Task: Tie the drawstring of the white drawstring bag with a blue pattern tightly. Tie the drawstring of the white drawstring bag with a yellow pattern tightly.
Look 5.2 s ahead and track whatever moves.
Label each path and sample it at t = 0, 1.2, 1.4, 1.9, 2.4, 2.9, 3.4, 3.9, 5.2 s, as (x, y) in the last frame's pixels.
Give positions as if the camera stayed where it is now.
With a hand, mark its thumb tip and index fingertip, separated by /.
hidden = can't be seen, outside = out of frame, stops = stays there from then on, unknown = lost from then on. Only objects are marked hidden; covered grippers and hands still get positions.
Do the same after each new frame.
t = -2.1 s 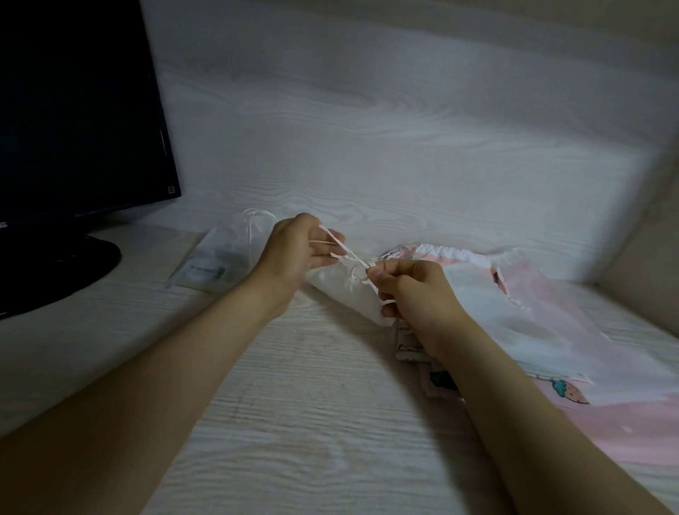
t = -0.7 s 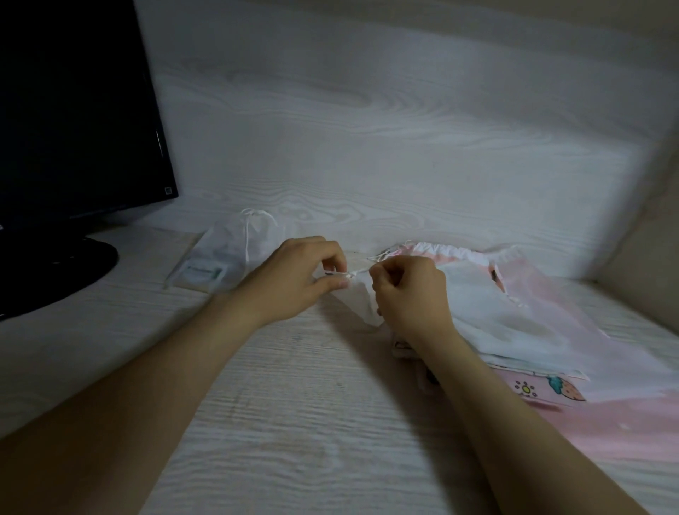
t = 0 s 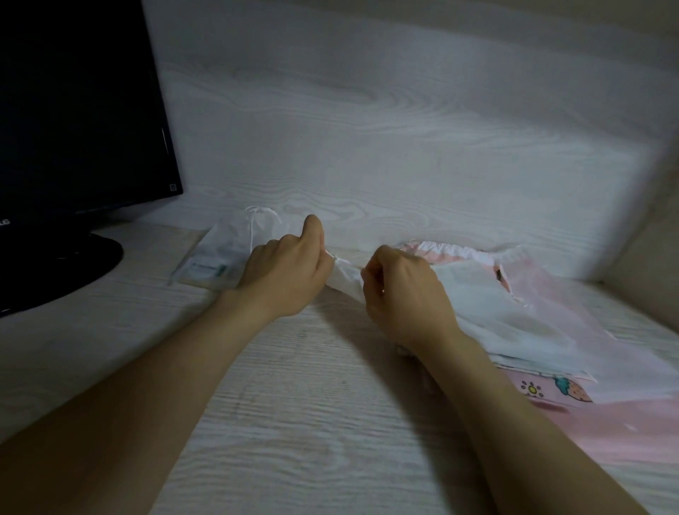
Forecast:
white drawstring bag with blue pattern: (346, 278) (263, 232) (249, 247) (225, 232) (226, 251) stops
white drawstring bag with yellow pattern: (499, 315) (499, 315) (499, 315) (499, 315) (499, 315) (514, 325) (398, 256) (357, 259) (347, 256)
left hand: (323, 244)/(314, 247) (224, 216)/(215, 197) (218, 252)/(210, 217) (290, 276)/(264, 258) (357, 313)/(359, 309) (360, 308)/(364, 300) (347, 277)/(349, 233) (302, 245)/(319, 234) (320, 247)/(320, 252)
right hand: (369, 268)/(377, 278) (316, 302)/(301, 252) (311, 312)/(297, 266) (318, 308)/(306, 287) (427, 279)/(426, 272) (455, 297)/(447, 289) (429, 269)/(412, 240) (390, 265)/(383, 245) (394, 273)/(395, 260)

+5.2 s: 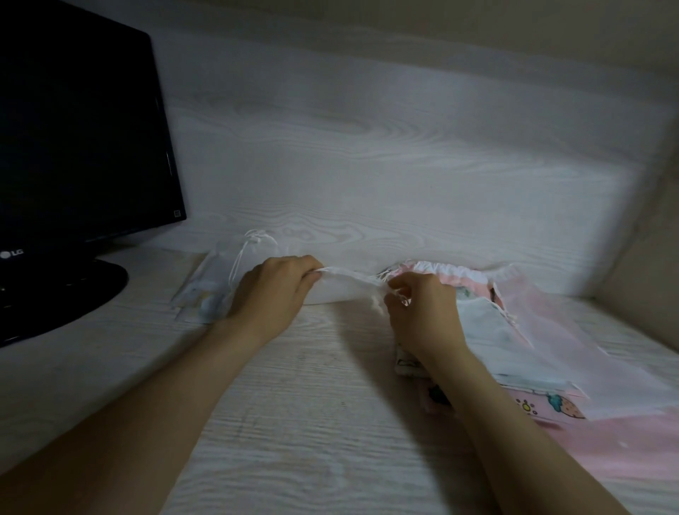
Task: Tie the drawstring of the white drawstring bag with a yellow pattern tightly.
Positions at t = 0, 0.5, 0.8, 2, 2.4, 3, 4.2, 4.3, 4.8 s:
white drawstring bag with yellow pattern: (345, 278) (333, 272) (335, 272) (335, 276) (332, 285) (341, 288) (355, 298) (358, 304) (352, 317)
left hand: (319, 270)/(318, 275) (277, 252)/(279, 273) (282, 255)/(291, 261) (296, 261)/(301, 271) (302, 280)/(291, 304) (317, 271)/(303, 284) (354, 291)/(357, 270) (356, 306)/(357, 273) (341, 303)/(349, 273)
right hand: (390, 294)/(391, 281) (396, 272)/(387, 263) (422, 260)/(404, 262) (413, 304)/(405, 267) (410, 306)/(399, 291) (389, 284)/(398, 304) (378, 293)/(364, 276) (376, 301)/(366, 274) (363, 303)/(362, 316)

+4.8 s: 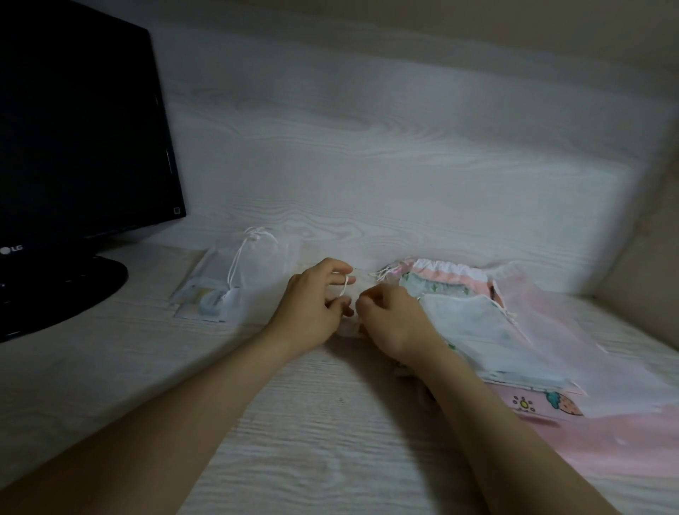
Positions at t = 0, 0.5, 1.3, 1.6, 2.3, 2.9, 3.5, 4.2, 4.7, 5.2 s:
white drawstring bag with yellow pattern: (351, 313) (355, 315) (363, 323) (357, 318) (358, 326) (337, 326) (343, 299) (338, 292) (329, 292) (349, 290)
left hand: (340, 300)/(348, 270) (334, 290)/(343, 255) (362, 299)/(370, 314) (349, 289)/(353, 303) (365, 309)/(358, 334) (355, 303)/(355, 315) (336, 308)/(334, 282) (323, 256)/(319, 283) (310, 252)/(296, 257) (339, 282)/(323, 282)
right hand: (362, 300)/(361, 313) (378, 277)/(371, 266) (403, 280)/(385, 272) (413, 274)/(413, 261) (392, 256)/(380, 246) (344, 309)/(348, 291) (354, 294)/(352, 304) (369, 278)/(364, 293) (360, 288)/(353, 287) (382, 289)/(377, 300)

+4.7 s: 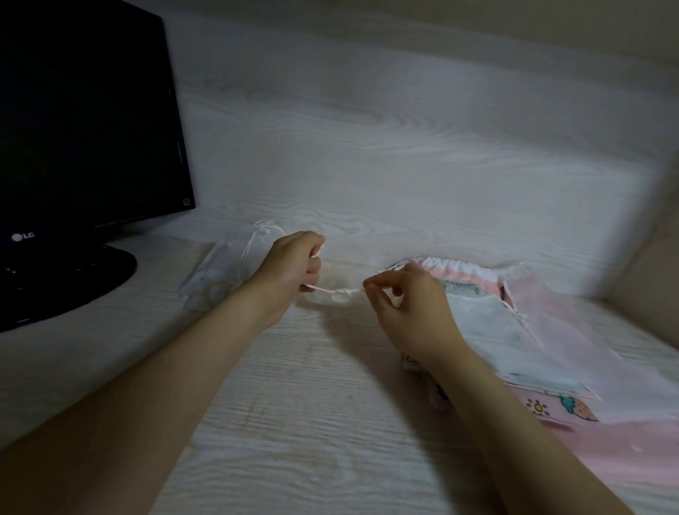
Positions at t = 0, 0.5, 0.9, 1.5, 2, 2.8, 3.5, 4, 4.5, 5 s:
white drawstring bag with yellow pattern: (339, 288) (359, 287) (362, 290) (359, 295) (355, 296) (362, 313) (366, 312) (359, 309) (377, 314) (362, 305)
left hand: (321, 247)/(307, 252) (349, 278)/(334, 277) (358, 281)/(344, 292) (335, 278)/(339, 298) (349, 267)/(354, 278) (353, 279)/(359, 294) (371, 291)/(374, 299) (360, 292)/(359, 300) (374, 303)/(375, 307) (363, 284)/(371, 291)
right hand: (371, 284)/(363, 283) (392, 287)/(388, 298) (376, 279)/(380, 284) (381, 279)/(387, 289) (374, 287)/(380, 294) (367, 285)/(357, 281) (382, 279)/(384, 283) (369, 291)/(375, 309) (381, 286)/(384, 306) (379, 282)/(371, 268)

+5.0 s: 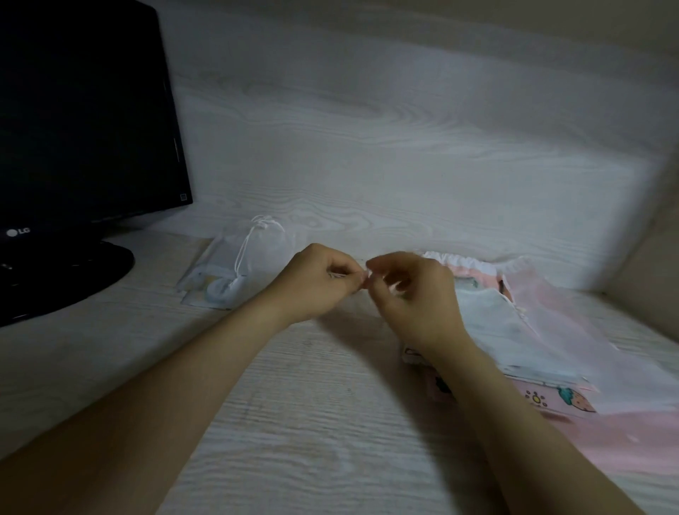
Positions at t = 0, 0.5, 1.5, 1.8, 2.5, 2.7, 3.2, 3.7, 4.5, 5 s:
white drawstring bag with yellow pattern: (361, 298) (361, 300) (366, 307) (355, 308) (363, 294) (353, 293) (349, 303) (352, 299) (335, 258) (278, 265)
left hand: (362, 278)/(369, 284) (361, 281)/(370, 289) (369, 288)/(365, 277) (347, 288)/(354, 281) (349, 262)/(345, 281) (332, 242)/(344, 264) (304, 227)/(306, 245) (308, 227)/(306, 246) (297, 207)/(299, 222) (244, 246)/(238, 216)
right hand: (377, 276)/(370, 262) (357, 286)/(360, 283) (377, 290)/(371, 297) (369, 290)/(364, 296) (369, 279)/(364, 284) (371, 274)/(367, 279) (376, 288)/(369, 287) (384, 289)/(377, 286) (379, 249)/(397, 232) (347, 298)/(344, 268)

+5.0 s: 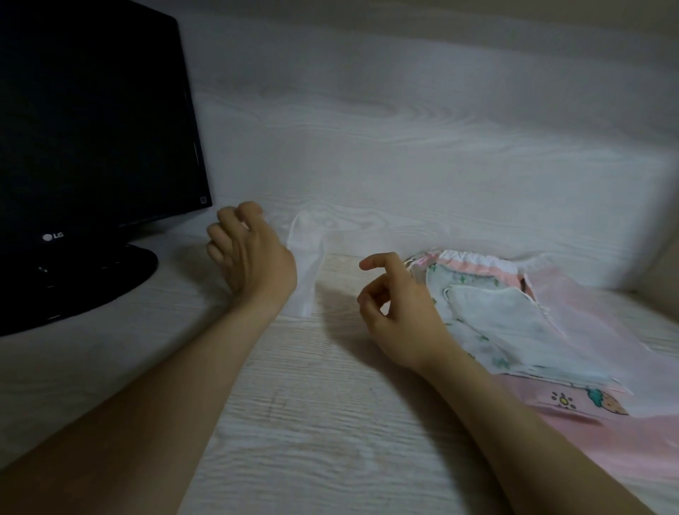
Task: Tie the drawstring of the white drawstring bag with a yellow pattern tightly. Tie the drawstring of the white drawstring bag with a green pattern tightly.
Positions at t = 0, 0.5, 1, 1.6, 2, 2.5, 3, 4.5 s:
white drawstring bag with yellow pattern: (299, 265) (262, 252) (268, 272) stops
white drawstring bag with green pattern: (520, 333) (520, 333) (520, 333) (537, 327) (393, 269) (381, 262) (376, 263) (375, 259)
left hand: (263, 247)/(257, 217) (322, 283)/(292, 265) (401, 329)/(399, 317) (399, 329)/(397, 307) (363, 281)/(358, 218) (345, 249)/(340, 249) (343, 256)/(330, 261) (292, 229)/(307, 248)
right hand: (366, 298)/(363, 268) (366, 301)/(355, 286) (451, 310)/(456, 292) (476, 295)/(467, 285) (425, 278)/(406, 267) (423, 282)/(402, 267) (413, 244)/(401, 261) (463, 256)/(450, 248)

